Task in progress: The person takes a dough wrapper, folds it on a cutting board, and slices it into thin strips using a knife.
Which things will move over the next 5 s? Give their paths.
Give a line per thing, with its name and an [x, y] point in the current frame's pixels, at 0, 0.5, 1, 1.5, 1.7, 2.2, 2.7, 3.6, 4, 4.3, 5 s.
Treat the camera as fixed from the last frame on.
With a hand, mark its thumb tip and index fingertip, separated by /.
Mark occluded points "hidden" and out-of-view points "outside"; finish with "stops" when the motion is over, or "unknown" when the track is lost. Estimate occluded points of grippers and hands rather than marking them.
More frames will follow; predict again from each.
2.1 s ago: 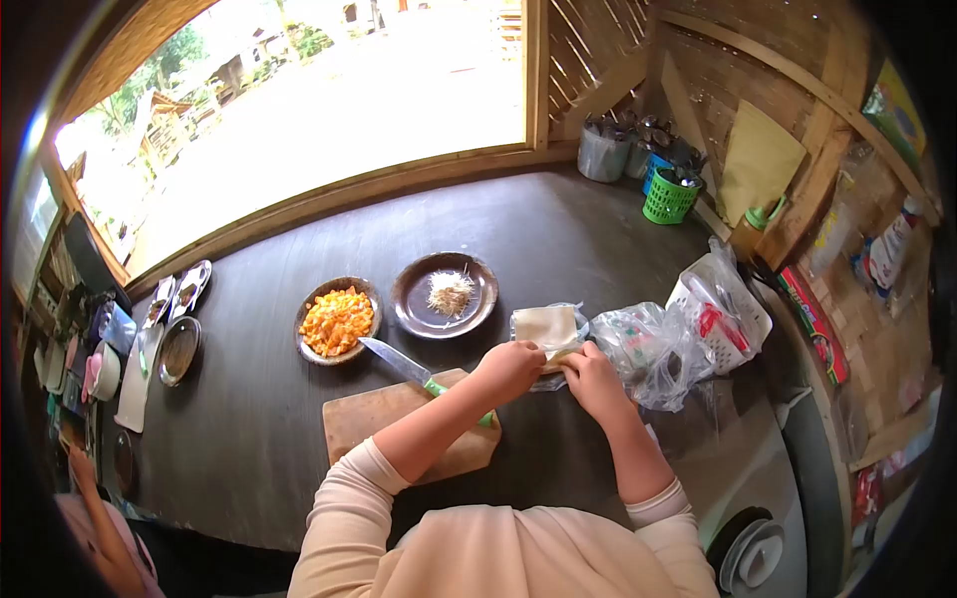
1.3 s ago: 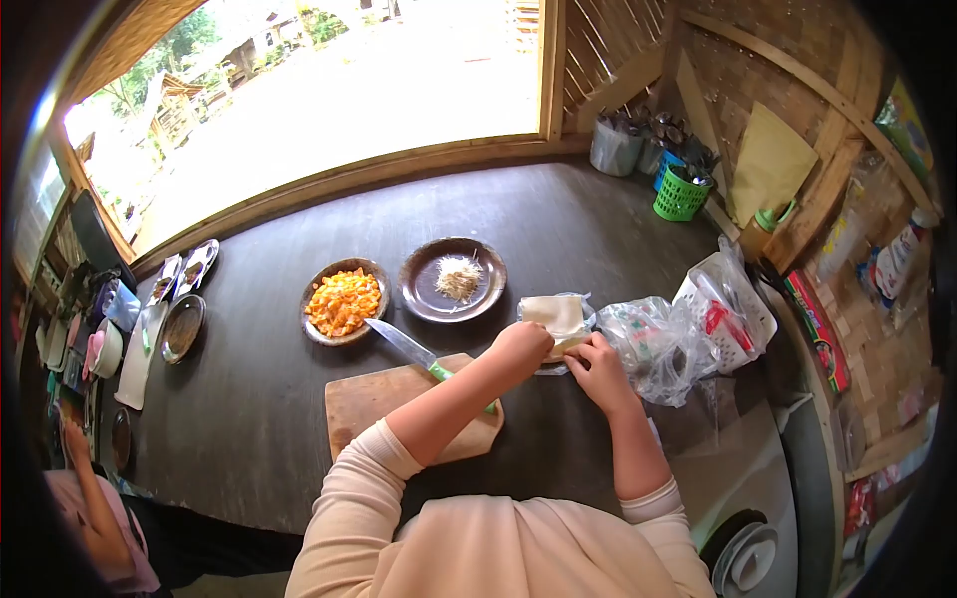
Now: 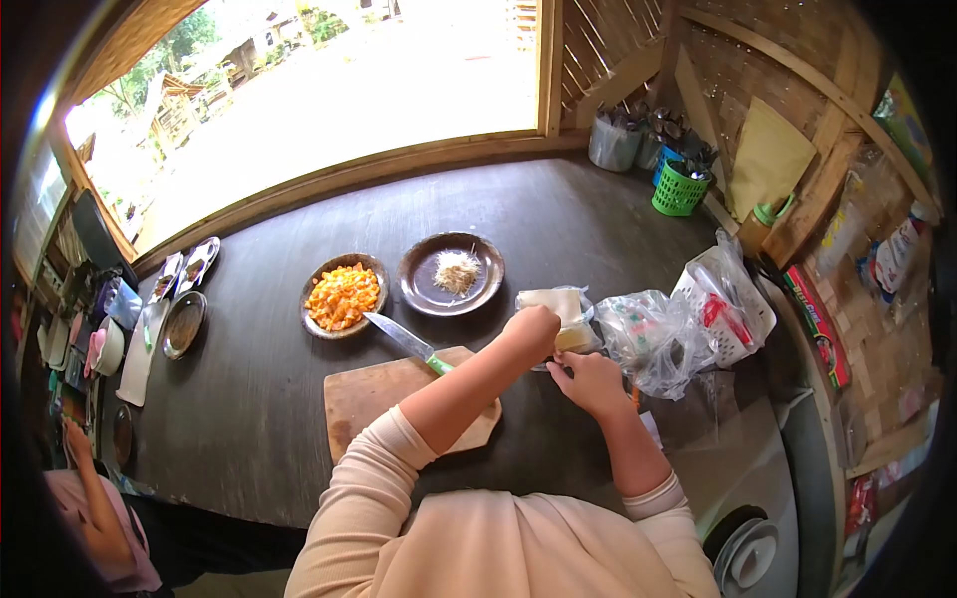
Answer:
left hand: [551, 347]/[538, 337] [559, 346]/[542, 331] [563, 345]/[542, 336] [563, 348]/[545, 335] [563, 349]/[546, 334] [558, 335]/[553, 326] [560, 333]/[554, 327] [549, 334]/[550, 331] [552, 336]/[556, 331] stops
right hand: [553, 361]/[557, 353] [567, 353]/[568, 348] [577, 353]/[574, 347] [570, 373]/[569, 350] [567, 368]/[569, 349] [575, 348]/[581, 336] [568, 338]/[575, 331] [579, 336]/[583, 328] [584, 335]/[586, 323] stops

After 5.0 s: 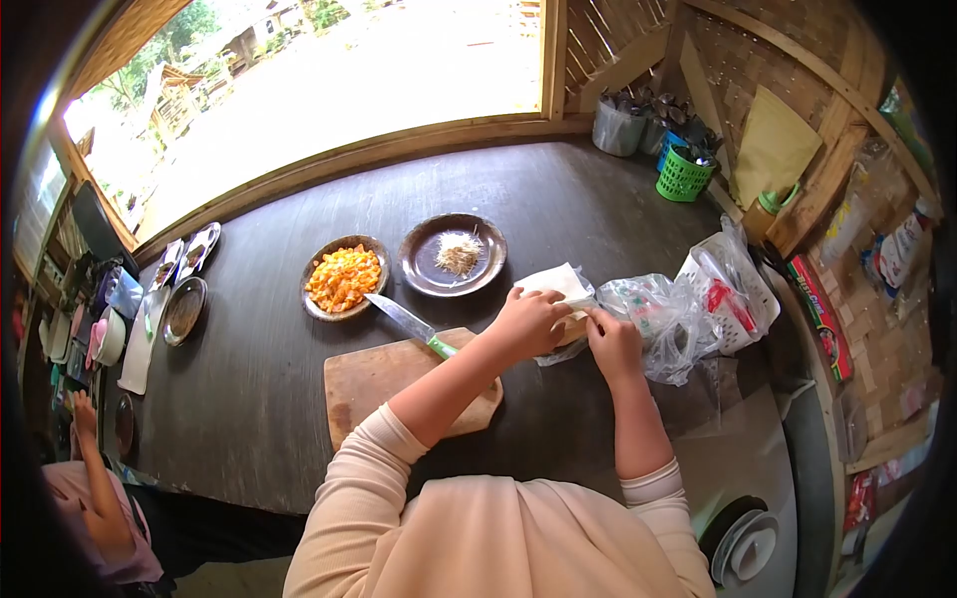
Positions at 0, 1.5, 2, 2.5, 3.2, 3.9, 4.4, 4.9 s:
pale square dough wrapper: [576, 315] [584, 317] [572, 330] [483, 363] [413, 325] [412, 329] [416, 338] [419, 343]
left hand: [559, 324]/[564, 310] [572, 334]/[573, 325] [560, 320]/[567, 315] [438, 356]/[463, 335] [414, 350]/[431, 330] [425, 359]/[412, 319] [426, 359]/[415, 323] [427, 363]/[425, 332]
right hand: [589, 314]/[587, 306] [593, 328]/[592, 315] [596, 322]/[598, 320] [500, 318]/[507, 315] [423, 383]/[415, 339] [430, 360]/[417, 334] [436, 356]/[421, 341] [440, 353]/[434, 342]

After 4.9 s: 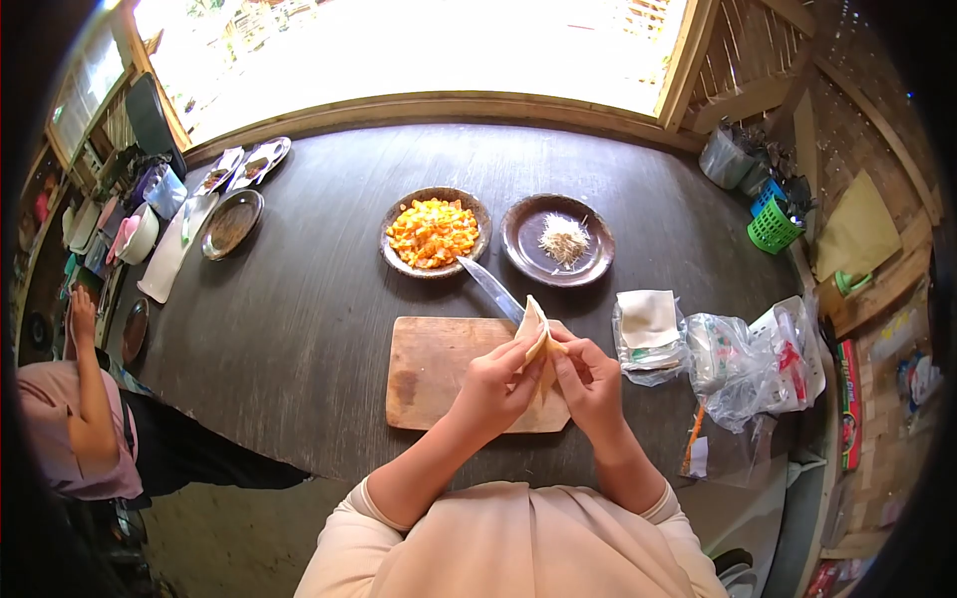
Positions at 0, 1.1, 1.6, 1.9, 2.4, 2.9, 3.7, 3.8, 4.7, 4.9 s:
pale square dough wrapper: [534, 335] [516, 352] [516, 350] [515, 350] [515, 349] [514, 351] [500, 304] [499, 308] [499, 321] [499, 321]
pale square dough wrapper: hidden [588, 353] [591, 349] [590, 349] [592, 348] [591, 348] [572, 321] stops
left hand: [537, 359]/[545, 325] [487, 326]/[504, 314] [484, 324]/[498, 313] [482, 323]/[497, 311] [478, 322]/[493, 310] [477, 321]/[491, 310] [483, 326]/[514, 298] [504, 330]/[515, 299] [510, 334]/[513, 312] [509, 334]/[514, 315]
right hand: [554, 352]/[548, 338] [625, 316]/[613, 320] [633, 312]/[621, 317] [635, 312]/[623, 317] [638, 311]/[626, 316] [636, 311]/[625, 316] [597, 334]/[596, 303] [601, 334]/[595, 306] [614, 315]/[602, 301] [616, 313]/[605, 299]

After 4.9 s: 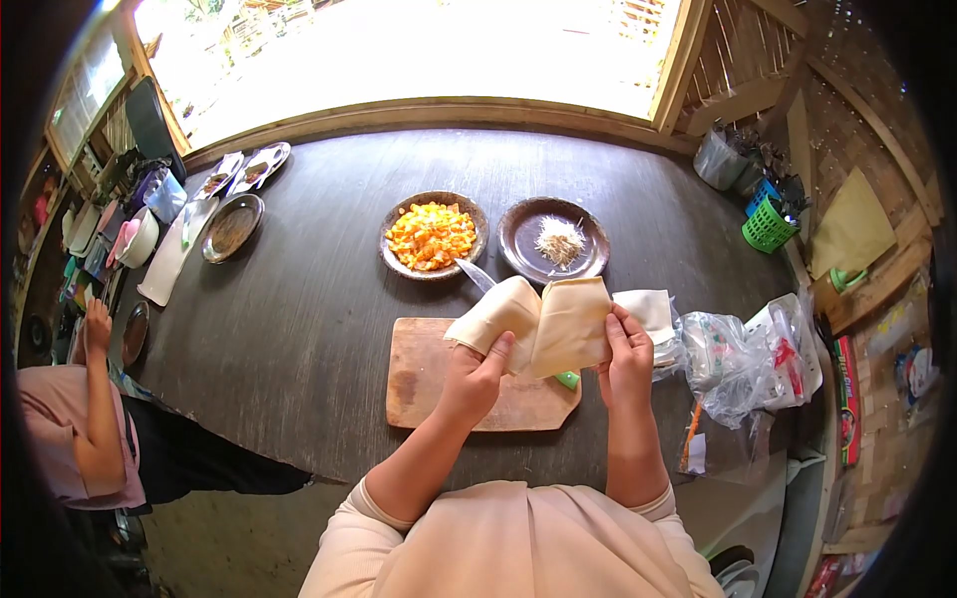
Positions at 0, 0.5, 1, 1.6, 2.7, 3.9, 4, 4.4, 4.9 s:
pale square dough wrapper: [496, 320] [495, 319] [486, 315] [497, 319] [506, 332] [496, 319] [496, 319] [494, 315] [498, 348]
pale square dough wrapper: [570, 324] [558, 328] [562, 317] [569, 324] [591, 330] [598, 314] [599, 313] [602, 311] [613, 316]
left hand: [506, 332]/[512, 313] [501, 330]/[505, 311] [499, 328]/[500, 307] [509, 333]/[509, 312] [495, 341]/[498, 317] [478, 332]/[479, 308] [477, 331]/[478, 308] [471, 329]/[471, 304] [479, 346]/[487, 327]
right hand: [611, 311]/[600, 298] [596, 317]/[592, 294] [609, 319]/[589, 292] [567, 329]/[561, 315] [613, 321]/[604, 313] [614, 328]/[618, 305] [613, 327]/[619, 305] [618, 326]/[622, 305] [631, 325]/[637, 302]

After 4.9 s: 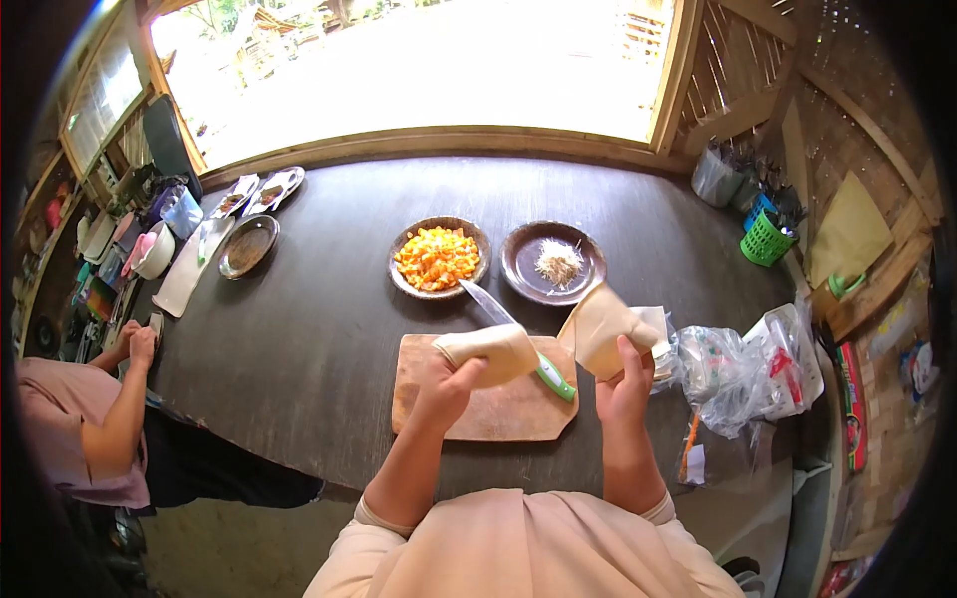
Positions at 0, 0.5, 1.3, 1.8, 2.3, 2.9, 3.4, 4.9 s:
pale square dough wrapper: [490, 353] [497, 427] stops
pale square dough wrapper: [604, 329] [581, 347] [552, 359] [553, 361] [551, 362] [550, 362] [533, 371] [646, 333]
left hand: [478, 357]/[486, 340] [458, 390]/[444, 382] [511, 389]/[509, 385] [509, 391]/[505, 390] [507, 388]/[513, 377] [503, 386]/[515, 379] [488, 382]/[498, 380] [495, 406]/[501, 395]
right hand: [621, 336]/[627, 315] [607, 352]/[607, 328] [565, 361]/[563, 340] [568, 357]/[566, 339] [564, 361]/[561, 342] [564, 360]/[559, 341] [546, 362]/[542, 345] [605, 325]/[611, 307]

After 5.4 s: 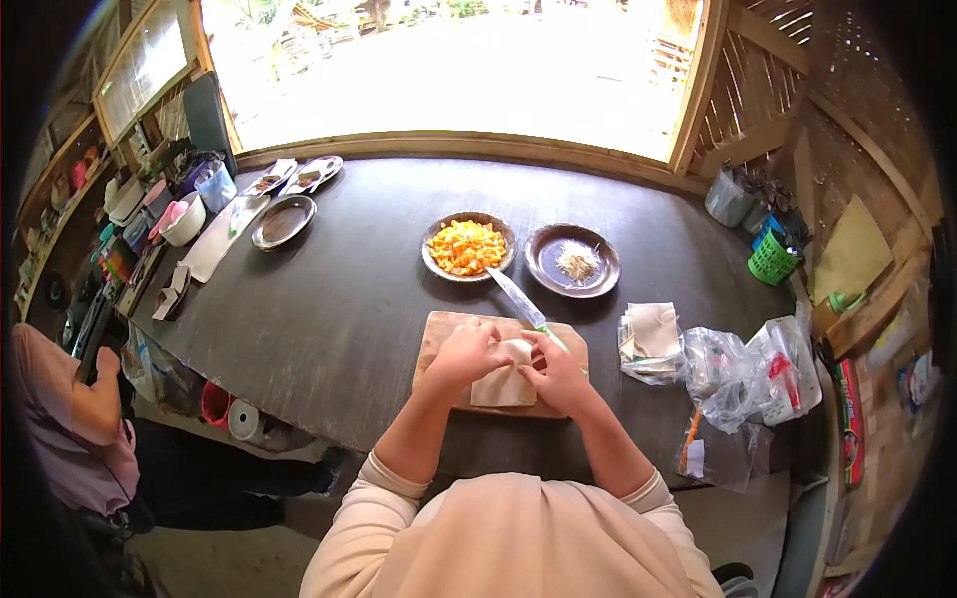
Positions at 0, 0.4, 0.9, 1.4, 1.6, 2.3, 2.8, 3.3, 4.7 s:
pale square dough wrapper: [505, 377] [547, 329] [543, 313] [539, 312] [532, 306] [516, 299] stops
left hand: [507, 356]/[494, 339] [532, 336]/[520, 307] [510, 314]/[544, 309] [516, 317]/[550, 313] [522, 320]/[552, 316] [509, 314]/[524, 314] [498, 308]/[516, 310] [483, 310]/[499, 306] [505, 312]/[512, 295]
right hand: [520, 364]/[521, 332] [550, 331]/[553, 309] [529, 353]/[535, 334] [526, 344]/[543, 317] [525, 341]/[546, 310] [551, 320]/[547, 303] [551, 321]/[549, 308] [536, 335]/[533, 331] [533, 341]/[536, 330]

